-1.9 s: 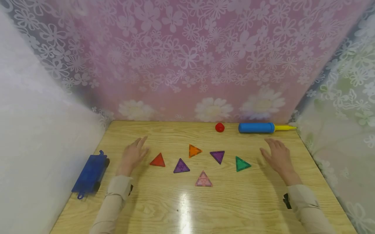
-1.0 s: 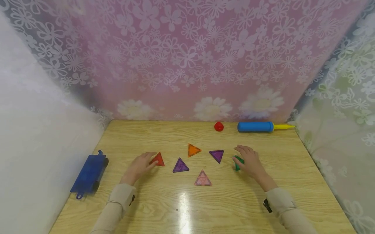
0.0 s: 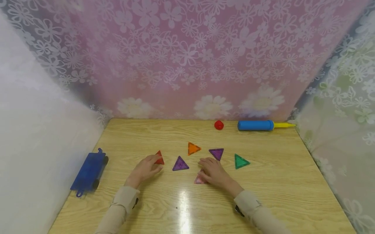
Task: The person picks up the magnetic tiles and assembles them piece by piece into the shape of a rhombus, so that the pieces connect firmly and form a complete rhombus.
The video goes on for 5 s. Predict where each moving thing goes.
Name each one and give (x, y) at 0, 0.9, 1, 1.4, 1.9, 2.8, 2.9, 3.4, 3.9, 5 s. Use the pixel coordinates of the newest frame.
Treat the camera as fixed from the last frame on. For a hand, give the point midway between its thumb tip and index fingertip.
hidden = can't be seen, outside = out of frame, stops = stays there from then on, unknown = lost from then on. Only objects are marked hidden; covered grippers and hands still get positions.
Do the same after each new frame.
red triangular magnetic tile: (158, 159) (159, 158) (158, 158) (159, 160) (160, 166) (162, 171) (161, 171) (162, 171) (162, 171) (170, 172)
purple triangular magnetic tile: (180, 165) (180, 164) (179, 164) (179, 167) (180, 170) (180, 174) stops
left hand: (166, 162) (167, 165) (167, 165) (167, 166) (169, 173) (167, 170) (167, 170) (169, 169) (169, 169) (178, 171)
right hand: (202, 167) (190, 173) (190, 172) (190, 174) (191, 178) (188, 172) (186, 171) stops

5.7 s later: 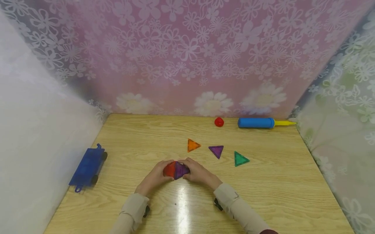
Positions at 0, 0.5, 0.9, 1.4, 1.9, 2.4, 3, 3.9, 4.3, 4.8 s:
pink triangular magnetic tile: hidden hidden hidden hidden hidden hidden (202, 175) (201, 173) (199, 168) (197, 166)
right hand: (184, 169) (183, 170) (183, 172) (183, 173) (184, 171) (191, 168) (206, 172) (205, 170) (202, 166) (201, 163)

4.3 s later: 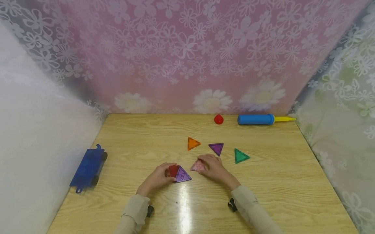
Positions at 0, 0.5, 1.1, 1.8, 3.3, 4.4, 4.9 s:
red triangular magnetic tile: (173, 170) (173, 170) (173, 171) (175, 170) (177, 169) (178, 171) (182, 173)
pink triangular magnetic tile: (199, 166) (197, 164) (198, 164) (198, 163) (188, 166) (185, 168) (184, 167)
right hand: (202, 164) (201, 161) (200, 162) (202, 160) (192, 165) (187, 169) (188, 166)

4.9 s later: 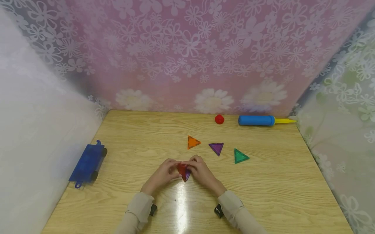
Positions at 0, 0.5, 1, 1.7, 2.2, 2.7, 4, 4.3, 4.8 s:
red triangular magnetic tile: (182, 172) (184, 171) (184, 171) (175, 169) (170, 167) stops
purple triangular magnetic tile: (187, 174) (188, 171) (188, 169) (179, 166) (173, 163) stops
green triangular magnetic tile: (240, 156) (240, 156) (240, 156) (240, 156) (240, 156) (240, 156) (223, 165) (212, 169) (199, 172)
left hand: (186, 169) (189, 169) (189, 167) (181, 165) (174, 163) stops
right hand: (188, 165) (190, 163) (195, 162) (216, 159) (230, 157) (240, 157) (225, 168) (215, 172) (203, 176)

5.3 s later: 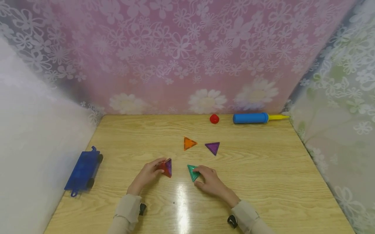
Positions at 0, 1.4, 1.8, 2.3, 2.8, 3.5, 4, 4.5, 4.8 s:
purple triangular magnetic tile: (213, 148) (213, 146) (214, 149) (216, 155) (215, 156) (216, 157) (217, 162) (212, 167) (209, 171)
left hand: (169, 165) (198, 176) (198, 179) (198, 183) (197, 175) (198, 174) (198, 174) (198, 171) (198, 171)
right hand: (198, 176) (216, 157) (217, 159) (220, 166) (222, 157) (220, 158) (218, 162) (216, 166) (213, 170)

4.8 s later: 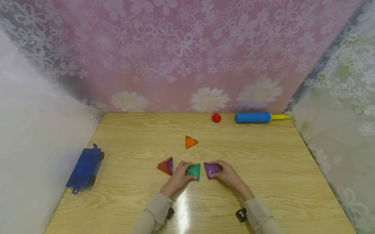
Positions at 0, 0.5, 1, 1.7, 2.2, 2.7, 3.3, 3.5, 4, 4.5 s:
purple triangular magnetic tile: (210, 170) (206, 171) (205, 172) (205, 172) (204, 172) stops
orange triangular magnetic tile: (190, 142) (190, 142) (190, 142) (190, 142) (190, 142) (190, 142) (190, 142) (192, 143) (203, 150) (213, 156)
right hand: (215, 169) (209, 172) (208, 173) (209, 172) (208, 168) (201, 151) (198, 149) (200, 149) (210, 155) (220, 161)

